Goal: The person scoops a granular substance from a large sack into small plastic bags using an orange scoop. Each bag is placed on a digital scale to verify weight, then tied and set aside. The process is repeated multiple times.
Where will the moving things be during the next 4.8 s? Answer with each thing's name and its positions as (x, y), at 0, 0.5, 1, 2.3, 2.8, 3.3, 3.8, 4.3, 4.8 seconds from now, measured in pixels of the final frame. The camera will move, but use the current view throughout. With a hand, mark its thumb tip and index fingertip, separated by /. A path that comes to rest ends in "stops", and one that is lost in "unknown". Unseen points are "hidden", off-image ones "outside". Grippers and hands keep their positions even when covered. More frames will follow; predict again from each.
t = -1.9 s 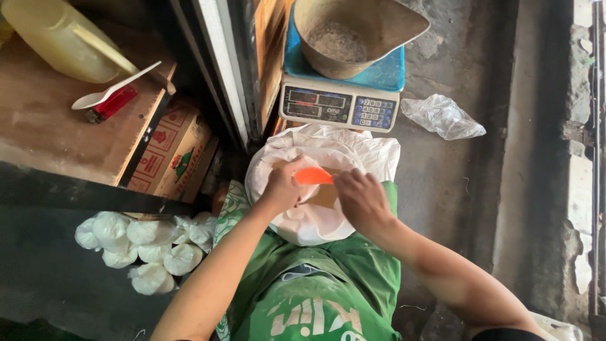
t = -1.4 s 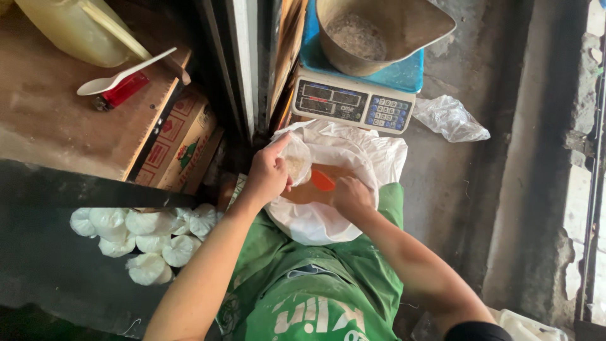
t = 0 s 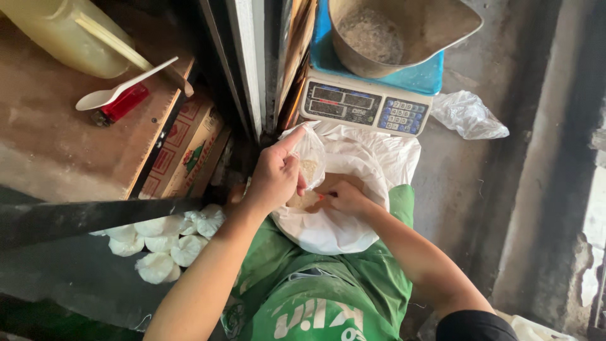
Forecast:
orange plastic scoop: (314, 198) (332, 202) (369, 194) (333, 183) hidden hidden hidden hidden (324, 197)
small clear plastic bag of grains: (308, 161) (307, 166) (332, 181) (313, 172) (308, 161) (308, 162) (310, 166) (314, 168) (314, 171)
left hand: (296, 157)/(308, 128) (297, 162)/(309, 132) (322, 182)/(336, 156) (295, 170)/(309, 143) (294, 160)/(311, 131) (296, 159)/(312, 132) (297, 166)/(313, 137) (301, 169)/(316, 137) (302, 168)/(317, 137)
right hand: (323, 202)/(325, 201) (357, 208)/(355, 206) (402, 207)/(397, 202) (335, 200)/(342, 192) (294, 196)/(294, 195) (324, 189)/(323, 184) (313, 208)/(312, 202) (305, 197)/(302, 196) (342, 203)/(346, 207)

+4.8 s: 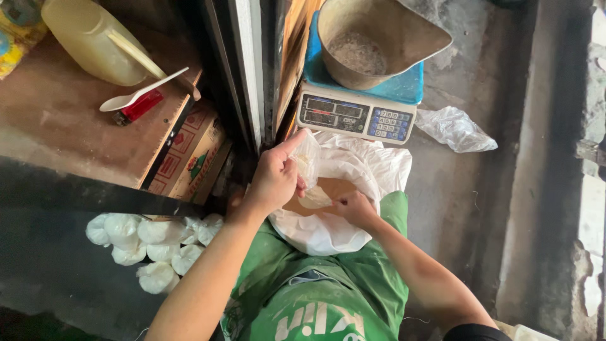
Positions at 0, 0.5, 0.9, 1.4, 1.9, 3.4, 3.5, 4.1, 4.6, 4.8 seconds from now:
orange plastic scoop: (320, 199) (351, 192) (354, 187) (328, 189) (355, 185) (306, 199) (308, 199) (346, 192) (351, 191) (338, 195)
small clear plastic bag of grains: (305, 161) (316, 176) (332, 189) (327, 196) (309, 182) (294, 159) (295, 159) (307, 169) (338, 193) (339, 201)
left hand: (294, 158)/(307, 131) (305, 174)/(321, 149) (322, 189)/(336, 166) (317, 196)/(333, 174) (294, 186)/(307, 158) (281, 163)/(294, 133) (282, 164)/(295, 133) (295, 172)/(310, 141) (325, 199)/(340, 169) (331, 206)/(345, 175)
right hand: (337, 204)/(341, 208) (378, 203)/(377, 201) (379, 194)/(385, 196) (345, 203)/(344, 202) (382, 201)/(383, 198) (315, 203)/(317, 204) (320, 201)/(320, 202) (375, 203)/(372, 200) (372, 197)/(372, 199) (356, 206)/(355, 208)

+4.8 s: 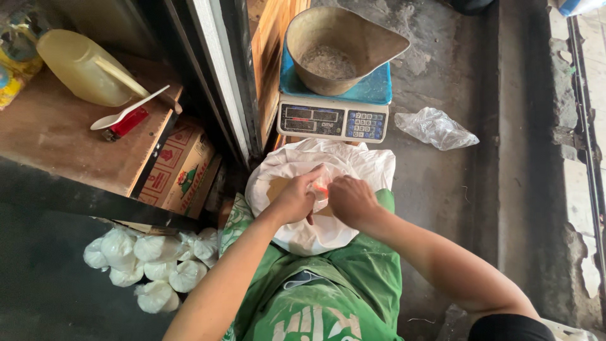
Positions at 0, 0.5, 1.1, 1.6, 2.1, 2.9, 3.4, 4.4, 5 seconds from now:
orange plastic scoop: (320, 189) (321, 177) (329, 211) (343, 197) (307, 158) (324, 154) (349, 85) (400, 10) (329, 192)
small clear plastic bag of grains: (320, 191) (306, 187) (301, 182) (301, 183) (311, 194) (312, 191) (330, 149) (340, 42) (340, 42)
left hand: (312, 196)/(323, 168) (298, 189)/(304, 161) (292, 188)/(300, 162) (291, 190)/(301, 165) (300, 198)/(314, 176) (291, 193)/(301, 179) (302, 136)/(320, 122) (325, 61)/(322, 41) (270, 188)/(257, 186)
right hand: (338, 196)/(338, 199) (348, 191)/(344, 180) (350, 229)/(351, 223) (360, 220)/(363, 215) (322, 180)/(330, 177) (336, 181)/(340, 180) (361, 124)/(365, 125) (385, 46)/(395, 50) (345, 201)/(344, 200)

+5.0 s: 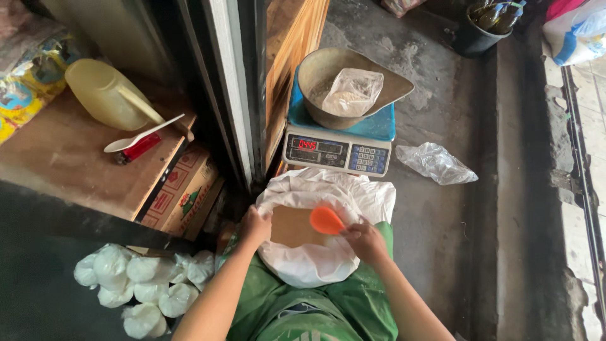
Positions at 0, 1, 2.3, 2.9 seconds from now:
orange plastic scoop: (328, 222) (359, 210) (338, 227) (325, 216)
large white sack: (312, 226) (329, 227) (323, 219) (328, 222)
left hand: (270, 214)/(257, 210) (288, 204)/(281, 211) (285, 209)/(285, 207) (289, 216)/(287, 213)
right hand: (343, 232)/(343, 229) (371, 223)/(374, 222) (354, 242)/(355, 239) (336, 223)/(336, 225)

